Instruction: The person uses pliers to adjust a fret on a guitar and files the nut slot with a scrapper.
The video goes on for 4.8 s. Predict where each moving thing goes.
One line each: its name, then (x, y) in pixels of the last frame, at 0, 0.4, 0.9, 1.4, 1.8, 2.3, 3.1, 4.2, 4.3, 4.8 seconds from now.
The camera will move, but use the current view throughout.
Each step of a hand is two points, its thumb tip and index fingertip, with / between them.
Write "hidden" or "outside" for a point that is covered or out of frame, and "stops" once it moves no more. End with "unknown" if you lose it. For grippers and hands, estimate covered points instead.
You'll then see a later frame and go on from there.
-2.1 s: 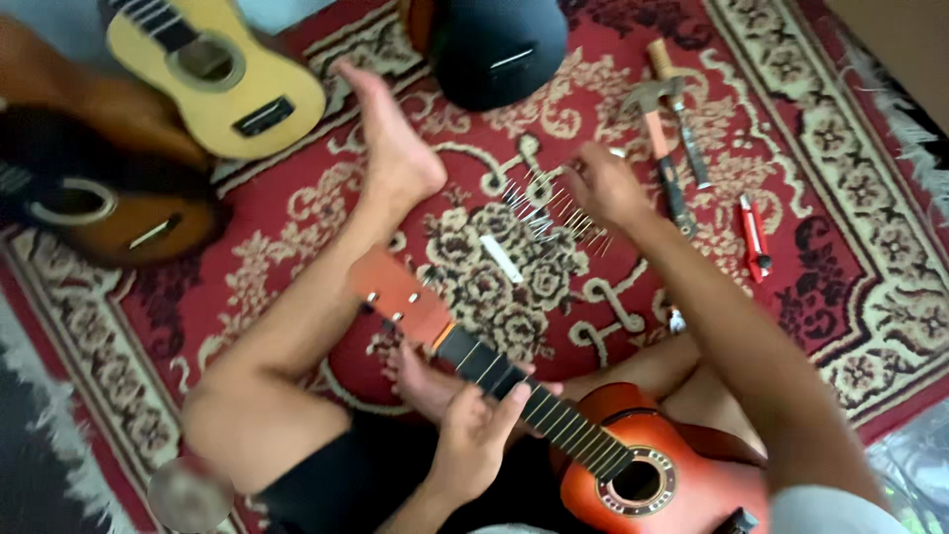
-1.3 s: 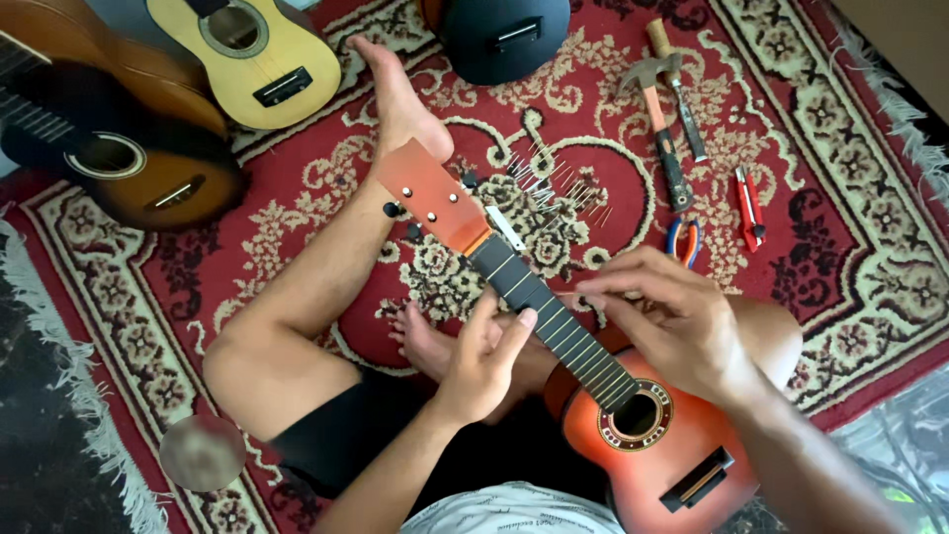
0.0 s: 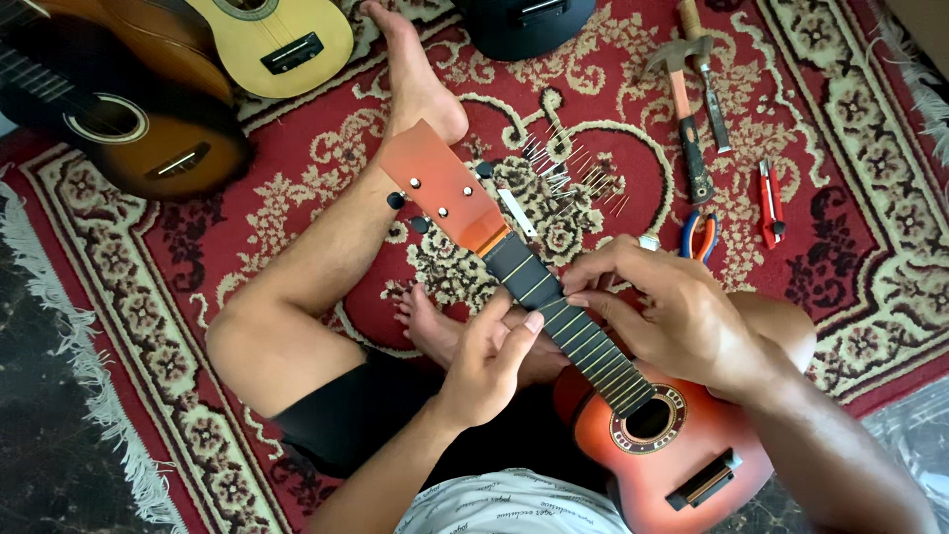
left hand: (536, 319)/(546, 296) (538, 321)/(548, 297) (545, 314)/(554, 301) (542, 308)/(556, 274) (545, 317)/(551, 282) (549, 305)/(559, 282) (526, 314)/(540, 297) (541, 301)/(542, 287) (552, 298)/(559, 302) (551, 295)/(546, 324)
right hand: (579, 296)/(565, 281) (570, 300)/(561, 278) (584, 302)/(572, 264) (568, 289)/(567, 249) (571, 294)/(570, 254) (570, 287)/(570, 251) (563, 285)/(563, 247) (557, 288)/(558, 252) (560, 288)/(558, 251) (565, 288)/(564, 244)

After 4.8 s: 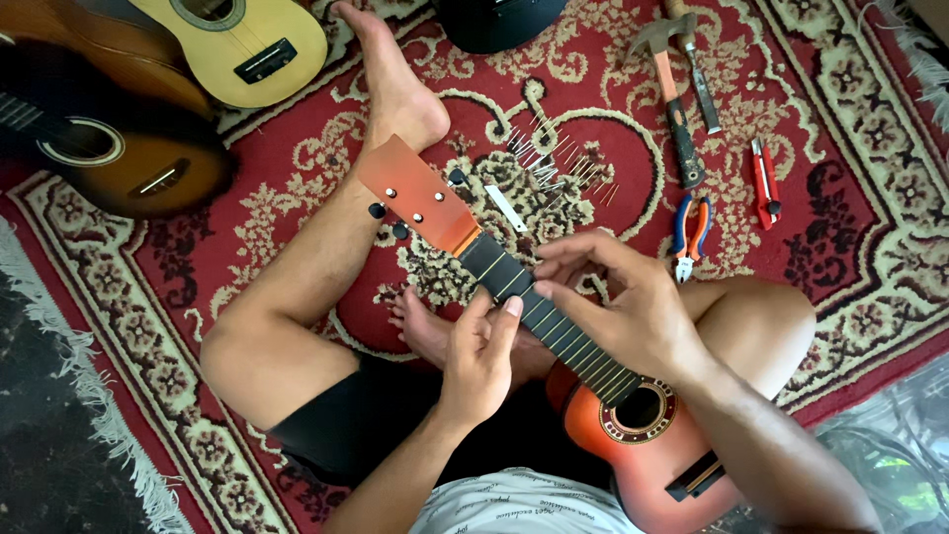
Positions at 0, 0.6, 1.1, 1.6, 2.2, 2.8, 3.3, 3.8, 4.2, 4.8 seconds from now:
orange-red small guitar: (609, 380) (608, 381) (602, 380) (607, 390) (593, 408) stops
thin metal fret wire: (523, 292) (519, 297) (516, 296) (521, 268) (477, 286) (475, 286) (475, 285) (470, 278) stops
left hand: (528, 298)/(524, 327) (509, 295)/(518, 312) (509, 295)/(524, 322) (466, 279)/(471, 262) (466, 282)/(474, 316) (477, 294)/(497, 298) (482, 296)/(495, 305) (473, 288)/(500, 306) (474, 285)/(500, 290) (476, 285)/(507, 278)
right hand: (540, 291)/(536, 246) (537, 291)/(527, 251) (541, 292)/(536, 245) (534, 275)/(529, 211) (485, 272)/(474, 206) (484, 273)/(472, 204) (487, 276)/(475, 206) (483, 274)/(476, 196) (492, 274)/(489, 197) (488, 276)/(480, 200)

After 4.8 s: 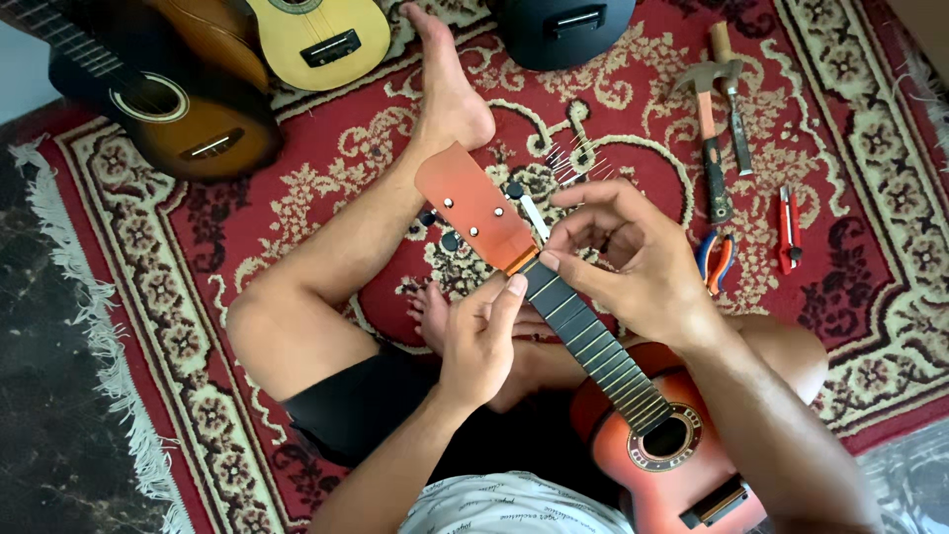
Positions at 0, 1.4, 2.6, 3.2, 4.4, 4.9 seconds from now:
orange-red small guitar: (641, 406) (638, 402) (642, 400) (640, 401) (640, 401) (629, 389)
left hand: (537, 276)/(563, 274) (523, 268)/(524, 296) (509, 281)/(513, 292) (510, 284)/(524, 285) (515, 283)/(515, 321) (502, 271)/(511, 308)
right hand: (551, 269)/(555, 196) (547, 262)/(546, 196) (592, 291)/(571, 256) (539, 258)/(540, 251) (540, 260)/(532, 256) (610, 227)/(599, 206)

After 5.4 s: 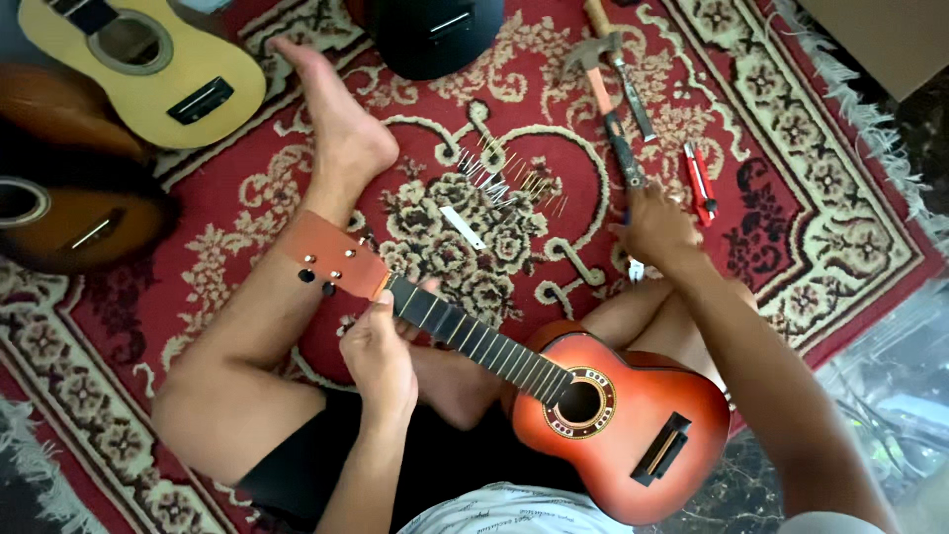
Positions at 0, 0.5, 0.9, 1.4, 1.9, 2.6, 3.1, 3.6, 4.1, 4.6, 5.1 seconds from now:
orange-red small guitar: (544, 381) (564, 393) (559, 400) (549, 412) (550, 415) (557, 411) stops
blue and orange pliers: (638, 252) (621, 219) (564, 248) (569, 263) (441, 296) (451, 285) (442, 283) (441, 280) (440, 280) (470, 257) (480, 277)
left hand: (390, 279)/(417, 290) (421, 291)/(448, 309) (404, 319)/(431, 317) (404, 334)/(409, 383) (413, 342)/(412, 387) (397, 352)/(401, 386) (398, 348)/(401, 386) (405, 340)/(409, 380) (410, 336)/(409, 380) (408, 332)/(398, 383) (415, 334)/(409, 381)
right hand: (610, 232)/(634, 206) (606, 224)/(631, 207) (549, 261)/(584, 197) (517, 293)/(509, 256) (401, 322)/(402, 295) (408, 314)/(409, 292) (402, 312)/(407, 296) (401, 309)/(406, 293) (401, 308)/(403, 290) (437, 299)/(428, 254) (438, 321)/(435, 262)

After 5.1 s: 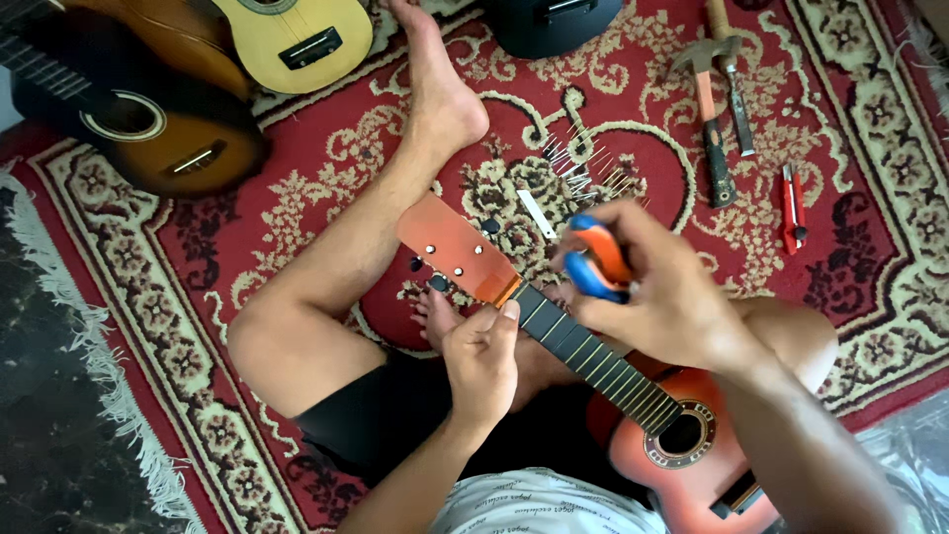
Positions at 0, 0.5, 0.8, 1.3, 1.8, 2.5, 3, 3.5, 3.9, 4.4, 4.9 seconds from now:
orange-red small guitar: (654, 409) (652, 411) (651, 407) (647, 394) (621, 395) (635, 401) (655, 422) (623, 449) (657, 431) (712, 431) (717, 468)
blue and orange pliers: (593, 264) (557, 264) (621, 233) (618, 225) (644, 223) (682, 261) stops
flat silver scraper blade: (535, 214) (535, 214) (535, 214) (535, 214) (535, 214) (535, 214) (535, 214) (529, 212) (541, 211) (726, 232) (705, 301)
left hand: (511, 310)/(495, 354) (519, 314)/(502, 353) (505, 311)/(494, 352) (508, 282)/(516, 319) (482, 306)/(492, 311) (488, 302)/(503, 289) (499, 328)/(517, 315) (451, 384)/(472, 378) (462, 344)/(495, 332) (528, 283)/(512, 332) (554, 312)/(520, 358)
right hand: (559, 299)/(567, 241) (530, 293)/(534, 249) (589, 280)/(594, 215) (604, 250)/(610, 217) (628, 260)/(637, 210) (782, 186)/(776, 180) (584, 227)/(575, 228) (538, 226)/(547, 217) (571, 210)/(556, 205) (733, 306)/(756, 255) (681, 380)/(703, 328)

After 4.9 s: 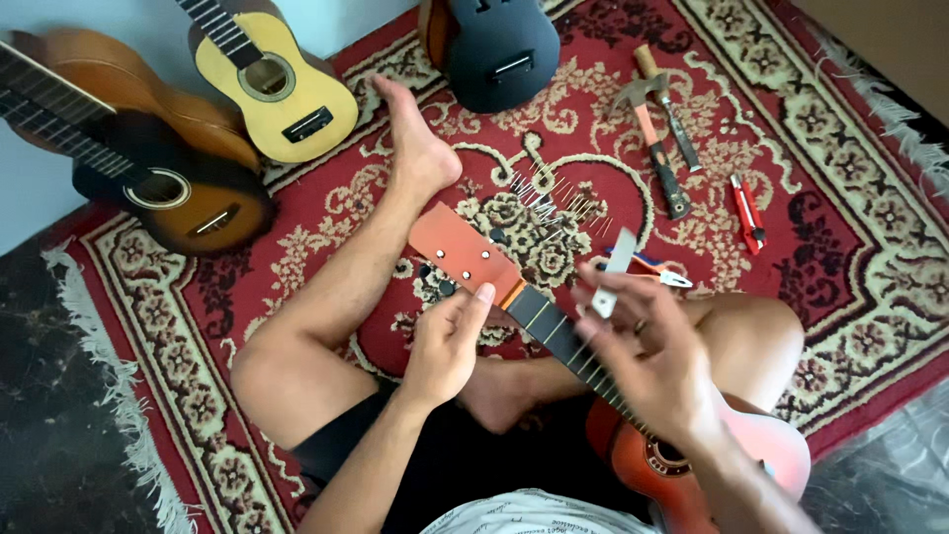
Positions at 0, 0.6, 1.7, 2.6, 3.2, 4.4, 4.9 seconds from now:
orange-red small guitar: (638, 415) (656, 368) (622, 324) (630, 335) (649, 371) stops
flat silver scraper blade: (614, 273) (628, 270) (597, 276) (625, 278) (608, 296) (603, 294) (600, 278)
left hand: (486, 294)/(462, 337) (502, 271)/(465, 313) (511, 255)/(528, 252) (516, 270)/(525, 278) (515, 284)/(530, 284) (515, 286)/(524, 298) (517, 290)/(527, 293)
right hand: (586, 332)/(598, 286) (588, 324)/(613, 275) (568, 293)/(588, 256) (598, 275)/(636, 316) (577, 282)/(597, 331) (570, 278)/(587, 326) (567, 268)/(593, 326)

